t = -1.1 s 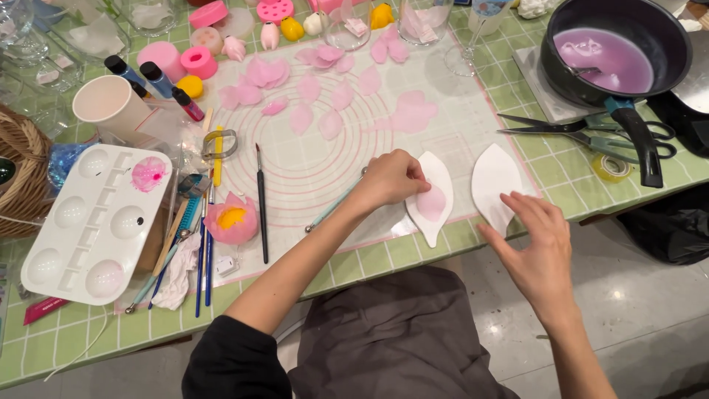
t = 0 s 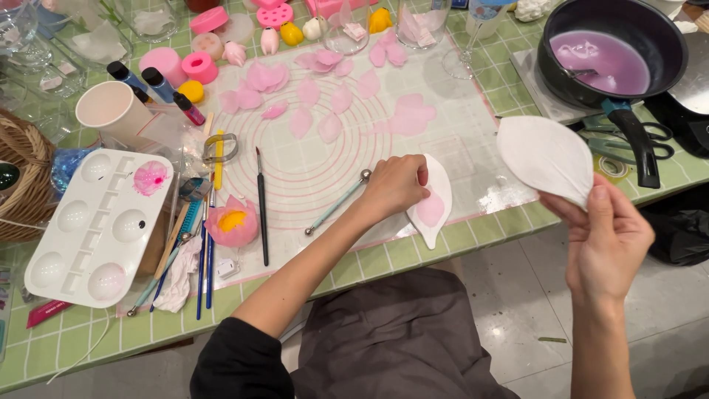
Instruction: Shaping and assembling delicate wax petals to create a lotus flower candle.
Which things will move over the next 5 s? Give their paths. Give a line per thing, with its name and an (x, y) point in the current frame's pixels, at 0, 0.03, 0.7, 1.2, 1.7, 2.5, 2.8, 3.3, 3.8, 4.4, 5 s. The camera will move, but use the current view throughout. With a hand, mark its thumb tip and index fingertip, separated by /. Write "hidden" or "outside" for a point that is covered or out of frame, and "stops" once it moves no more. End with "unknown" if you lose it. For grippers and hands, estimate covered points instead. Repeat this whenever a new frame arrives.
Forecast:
white leaf-shaped silicone veiner half: (545, 158) (542, 162) (523, 153) (443, 194) (439, 194) (432, 197) (435, 197) (434, 200) (446, 228) (436, 280) (474, 205)
left hand: (424, 194)/(417, 184) (424, 194)/(417, 185) (468, 168)/(475, 156) (424, 186)/(421, 177) (421, 188)/(420, 180) (453, 179)/(459, 177) (456, 187)/(459, 186) (457, 189)/(460, 184) (450, 195)/(453, 178) (411, 286)/(417, 271) (450, 238)/(465, 221)
right hand: (602, 187)/(585, 168) (597, 189)/(581, 169) (592, 155)/(554, 136) (466, 176)/(464, 170) (460, 176)/(459, 169) (462, 222)/(453, 217) (460, 225)/(451, 220) (463, 225)/(455, 220) (487, 213)/(487, 199) (457, 271)/(458, 257) (483, 248)/(486, 235)

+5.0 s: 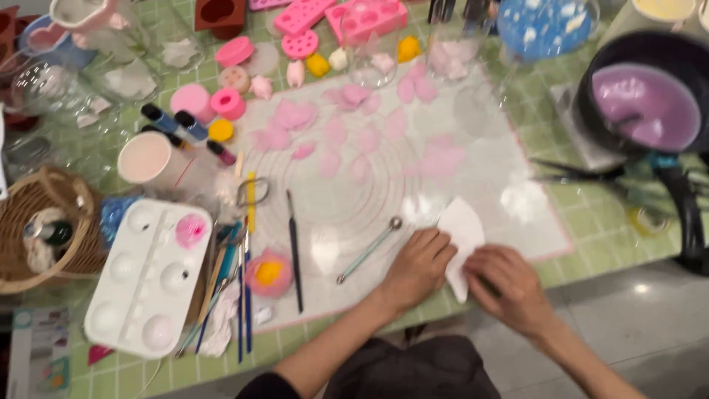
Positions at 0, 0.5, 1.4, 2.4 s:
white leaf-shaped silicone veiner half: (460, 241) (457, 214) (455, 209) (449, 210)
left hand: (441, 268)/(453, 253) (442, 241)/(443, 235) (444, 248)/(448, 227) (454, 249)/(448, 225)
right hand: (469, 276)/(470, 265) (471, 247)/(468, 238) (462, 245)/(462, 228) (466, 235)/(460, 222)

